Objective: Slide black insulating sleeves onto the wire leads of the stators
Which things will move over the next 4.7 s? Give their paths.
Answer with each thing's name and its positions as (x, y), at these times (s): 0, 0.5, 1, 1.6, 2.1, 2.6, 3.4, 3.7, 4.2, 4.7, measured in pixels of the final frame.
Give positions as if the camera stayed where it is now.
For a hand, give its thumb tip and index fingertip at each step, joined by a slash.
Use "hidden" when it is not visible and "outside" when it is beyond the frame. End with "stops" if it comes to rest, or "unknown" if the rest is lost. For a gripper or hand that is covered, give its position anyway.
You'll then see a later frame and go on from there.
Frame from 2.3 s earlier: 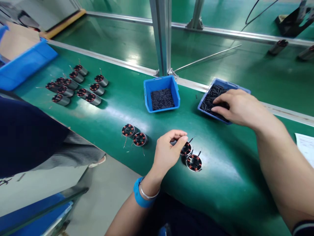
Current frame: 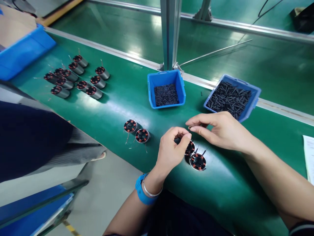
metal stator with copper windings: (189, 147) (187, 152) (192, 147) (194, 142) stops
left hand: (188, 134)/(189, 137) (183, 139)/(184, 141) (192, 155)/(181, 136) (186, 146)/(186, 128) (190, 130)/(192, 130) (185, 132)/(188, 133) (173, 122)/(175, 124) (180, 130)/(181, 131) (188, 133)/(187, 131) (188, 133)/(188, 133)
right hand: (193, 127)/(187, 128) (194, 132)/(189, 133) (192, 136)/(188, 134) (193, 133)/(192, 136) (194, 138)/(193, 138) (196, 138)/(194, 137) (196, 137)/(191, 133) (194, 125)/(188, 126) (191, 122)/(189, 126) (192, 124)/(190, 128)

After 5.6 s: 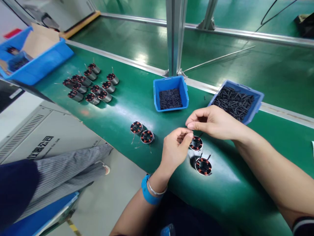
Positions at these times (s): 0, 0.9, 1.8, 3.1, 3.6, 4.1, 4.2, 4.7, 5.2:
metal stator with copper windings: (196, 143) (195, 143) (199, 142) hidden (252, 37) stops
metal stator with copper windings: (203, 166) (203, 166) (203, 166) hidden (205, 58) stops
metal stator with copper windings: (147, 137) (147, 137) (147, 137) (147, 137) (147, 137) (147, 137) (147, 138) (184, 156) (194, 153)
left hand: (192, 134)/(193, 135) (190, 137)/(188, 137) (193, 144)/(184, 130) (175, 160)/(180, 154) (174, 158)/(181, 158) (141, 153)/(141, 144) (142, 149)/(141, 138) (168, 156)/(165, 144) (190, 156)/(182, 138)
right hand: (187, 127)/(188, 129) (187, 131)/(180, 126) (191, 132)/(183, 131) unknown

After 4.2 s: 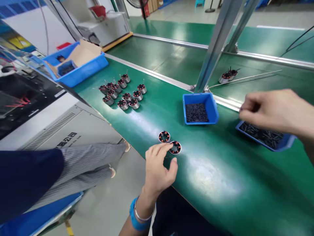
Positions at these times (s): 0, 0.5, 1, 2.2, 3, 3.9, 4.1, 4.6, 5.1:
metal stator with copper windings: (175, 147) (213, 172) (223, 170) (224, 175) (223, 175) (225, 176) stops
black insulating sleeve: hidden hidden hidden hidden (264, 125) (235, 159) (232, 158) (229, 160) hidden
left hand: (173, 159)/(175, 148) (198, 170)/(193, 157) (221, 173)/(212, 152) (232, 165)/(234, 165) (230, 164)/(230, 166) (227, 163)/(228, 163) (227, 163)/(228, 164) (226, 163)/(224, 162) (222, 168)/(221, 165)
right hand: (234, 116)/(241, 116) (214, 163)/(216, 165) (225, 160)/(232, 168) (237, 153)/(236, 159) (261, 131)/(255, 130) (238, 157)/(235, 156) (237, 159)/(234, 158) (234, 161)/(228, 161) (236, 154)/(228, 147)

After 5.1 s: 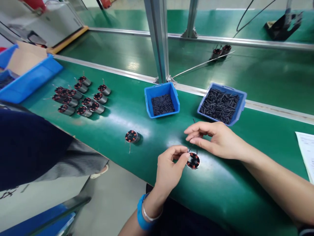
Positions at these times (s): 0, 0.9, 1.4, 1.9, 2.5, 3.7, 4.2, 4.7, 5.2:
metal stator with copper windings: (132, 136) (132, 136) (132, 136) (132, 136) (149, 141) (179, 143) (178, 148) stops
left hand: (186, 154)/(186, 152) (191, 163)/(184, 149) (190, 162)/(187, 156) (193, 165)/(193, 152) (153, 145)/(148, 134) (184, 144)/(177, 141) (181, 142)/(184, 141) (179, 140)/(181, 140) (180, 142)/(179, 138)
right hand: (191, 139)/(185, 135) (189, 150)/(179, 144) (189, 156)/(189, 160) (198, 161)/(195, 158) (193, 131)/(188, 129) (181, 135)/(181, 138) (191, 129)/(191, 130) (184, 133)/(182, 130) (200, 115)/(198, 113)

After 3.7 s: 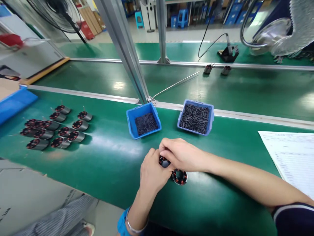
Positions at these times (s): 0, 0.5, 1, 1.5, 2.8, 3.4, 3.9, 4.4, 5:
metal stator with copper windings: (180, 176) (180, 176) (180, 176) (180, 176) (180, 176) (180, 176) (180, 176) (180, 176) (185, 179)
metal stator with copper windings: (165, 161) (165, 166) (165, 167) (165, 166) (171, 168) (170, 168) (168, 168) (169, 168) (171, 169)
black insulating sleeve: hidden hidden hidden hidden (168, 154) (160, 149) (157, 159) hidden hidden
left hand: (171, 160)/(164, 159) (167, 159)/(170, 157) (165, 158)/(167, 157) (165, 160)/(164, 156) (167, 158)/(169, 156) (164, 161)/(164, 160) (164, 162)/(163, 162) (169, 181)/(160, 156) (146, 174)/(136, 155)
right hand: (164, 154)/(164, 157) (172, 146)/(173, 146) (167, 151)/(164, 148) (179, 131)/(177, 129) (171, 152)/(174, 154) (162, 149)/(164, 150) (160, 157)/(159, 160) (182, 167)/(170, 164) (183, 171)/(175, 180)

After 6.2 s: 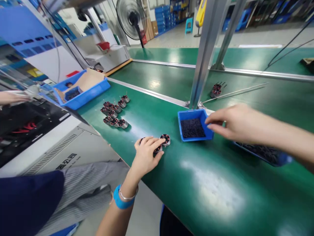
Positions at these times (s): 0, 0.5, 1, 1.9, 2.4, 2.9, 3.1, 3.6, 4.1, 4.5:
metal stator with copper windings: (165, 140) (203, 182) (222, 209) (223, 205) (223, 207) (219, 206) (219, 207) (218, 205) (232, 212) (232, 212)
metal stator with copper windings: (158, 149) (181, 171) (184, 172) (184, 172) (184, 172) (184, 172) (184, 172) (184, 172) (188, 173) (204, 186)
metal stator with copper windings: (143, 141) (171, 154) stops
left hand: (161, 150)/(165, 141) (199, 186)/(206, 185) (230, 221)/(226, 195) (229, 202)/(233, 198) (233, 214)/(228, 193) (222, 214)/(221, 197) (223, 215)/(223, 197) (225, 217)/(217, 191) (187, 181)/(191, 175) (210, 187)/(211, 176)
right hand: (209, 122)/(206, 121) (204, 141)/(202, 140) (213, 142)/(205, 140) (238, 195)/(235, 191) (242, 199)/(229, 193) (238, 199)/(231, 198) (230, 199)/(226, 198) (239, 216)/(223, 206) (201, 138)/(200, 137) (214, 157)/(217, 157)

